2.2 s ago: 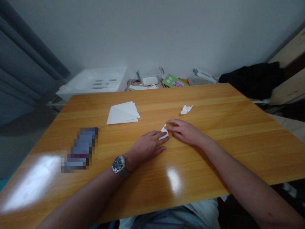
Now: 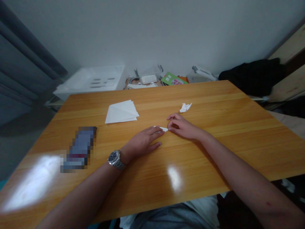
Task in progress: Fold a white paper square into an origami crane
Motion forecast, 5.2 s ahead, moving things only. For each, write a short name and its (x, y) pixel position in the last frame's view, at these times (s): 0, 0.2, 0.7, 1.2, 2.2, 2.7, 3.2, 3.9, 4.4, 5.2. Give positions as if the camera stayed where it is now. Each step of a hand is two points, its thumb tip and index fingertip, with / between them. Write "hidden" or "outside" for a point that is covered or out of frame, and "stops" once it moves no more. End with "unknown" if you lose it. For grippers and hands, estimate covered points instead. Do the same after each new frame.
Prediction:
white origami paper folded into a kite shape: (163, 130) (163, 130) (163, 130) (163, 130) (162, 130) (161, 130) (161, 129) (161, 128) (162, 129) (158, 125)
right hand: (169, 128)/(169, 130) (170, 129)/(171, 131) (167, 128)/(168, 127) (167, 127)/(168, 127) (169, 128)/(163, 126) (169, 130)/(162, 128) (169, 131)/(162, 128) (172, 138)/(163, 130) (172, 134)/(165, 125) (169, 130)/(165, 122)

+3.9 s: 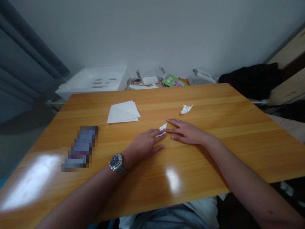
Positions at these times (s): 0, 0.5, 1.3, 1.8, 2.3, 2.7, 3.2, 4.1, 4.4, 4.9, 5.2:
white origami paper folded into a kite shape: (163, 129) (163, 130) (159, 126) (158, 125) (158, 126) (158, 126) (157, 126) (157, 130) stops
left hand: (164, 147)/(167, 136) (164, 147)/(167, 136) (159, 140)/(160, 133) (157, 138)/(160, 131) (157, 137)/(160, 131) (156, 139)/(159, 130) (154, 136)/(157, 133) (155, 134)/(156, 131) (156, 135)/(156, 133) (156, 133)/(157, 131) (156, 131)/(157, 128)
right hand: (173, 139)/(164, 131) (172, 135)/(166, 126) (170, 131)/(165, 123) (169, 133)/(164, 123) (168, 134)/(162, 126) (168, 135)/(163, 127) (168, 135)/(162, 126) (166, 136)/(161, 133) (165, 133)/(163, 133) (167, 129)/(165, 130) (166, 129)/(165, 129)

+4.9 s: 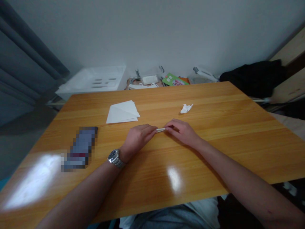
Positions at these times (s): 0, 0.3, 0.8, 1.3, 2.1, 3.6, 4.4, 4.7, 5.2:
white origami paper folded into a kite shape: (159, 130) (158, 131) (157, 134) (157, 137) (158, 126) (162, 131) (159, 127) (155, 126) (160, 129)
left hand: (156, 133)/(156, 131) (155, 131)/(156, 127) (155, 129)/(155, 130) (158, 134)/(158, 134) (156, 129)/(152, 124) (156, 130)/(153, 125) (162, 135)/(160, 126) (156, 128)/(156, 130) (161, 131)/(160, 131)
right hand: (166, 129)/(165, 130) (166, 129)/(165, 129) (164, 132)/(163, 132) (163, 134)/(163, 136) (164, 129)/(165, 131) (164, 128)/(165, 130) (162, 133)/(160, 128) (164, 131)/(160, 126) (164, 129)/(167, 131)

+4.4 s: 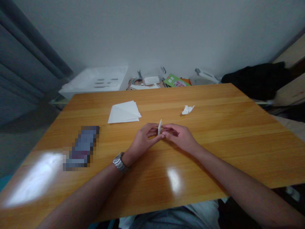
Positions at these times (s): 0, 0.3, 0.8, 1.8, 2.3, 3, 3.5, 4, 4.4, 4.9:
white origami paper folded into a kite shape: (160, 128) (156, 127) (161, 130) (162, 136) (162, 136) (162, 136) (162, 136) (163, 137) (161, 136) (160, 138)
left hand: (163, 136)/(161, 127) (157, 128)/(157, 130) (162, 132)/(162, 132) (162, 133)/(160, 133) (162, 133)/(160, 132) (162, 133)/(160, 129) (161, 132)/(161, 128) (161, 133)/(162, 131) (161, 133)/(160, 131) (161, 132)/(159, 130)
right hand: (163, 134)/(161, 129) (165, 132)/(161, 127) (165, 130)/(168, 132) (164, 133)/(165, 135) (163, 133)/(163, 135) (164, 131)/(166, 133) (164, 131)/(166, 134) (165, 131)/(165, 132) (164, 132)/(163, 129) (164, 133)/(164, 133)

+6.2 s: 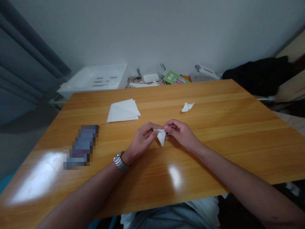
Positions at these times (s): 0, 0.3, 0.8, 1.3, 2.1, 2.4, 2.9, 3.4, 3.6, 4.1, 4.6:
left hand: (159, 131)/(163, 130) (160, 129)/(158, 125) (159, 128)/(158, 129) (158, 127)/(158, 129) (158, 127)/(160, 130) (159, 128)/(159, 130) (162, 131)/(161, 132) (160, 129)/(159, 130) (159, 128)/(158, 129) (160, 130)/(160, 131) (157, 126)/(159, 126)

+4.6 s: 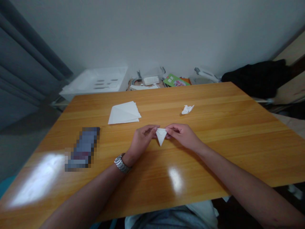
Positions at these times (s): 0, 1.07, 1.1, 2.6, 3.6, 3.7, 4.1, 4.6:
left hand: (158, 129)/(160, 128) (163, 140)/(165, 131) (163, 140)/(164, 132) (164, 139)/(160, 126) (163, 139)/(163, 127) stops
right hand: (166, 130)/(164, 134) (167, 131)/(164, 131) (166, 132)/(164, 131) (167, 130)/(168, 130) (168, 131)/(166, 131) (168, 131)/(167, 130) (168, 129)/(170, 131) (169, 133)/(170, 133)

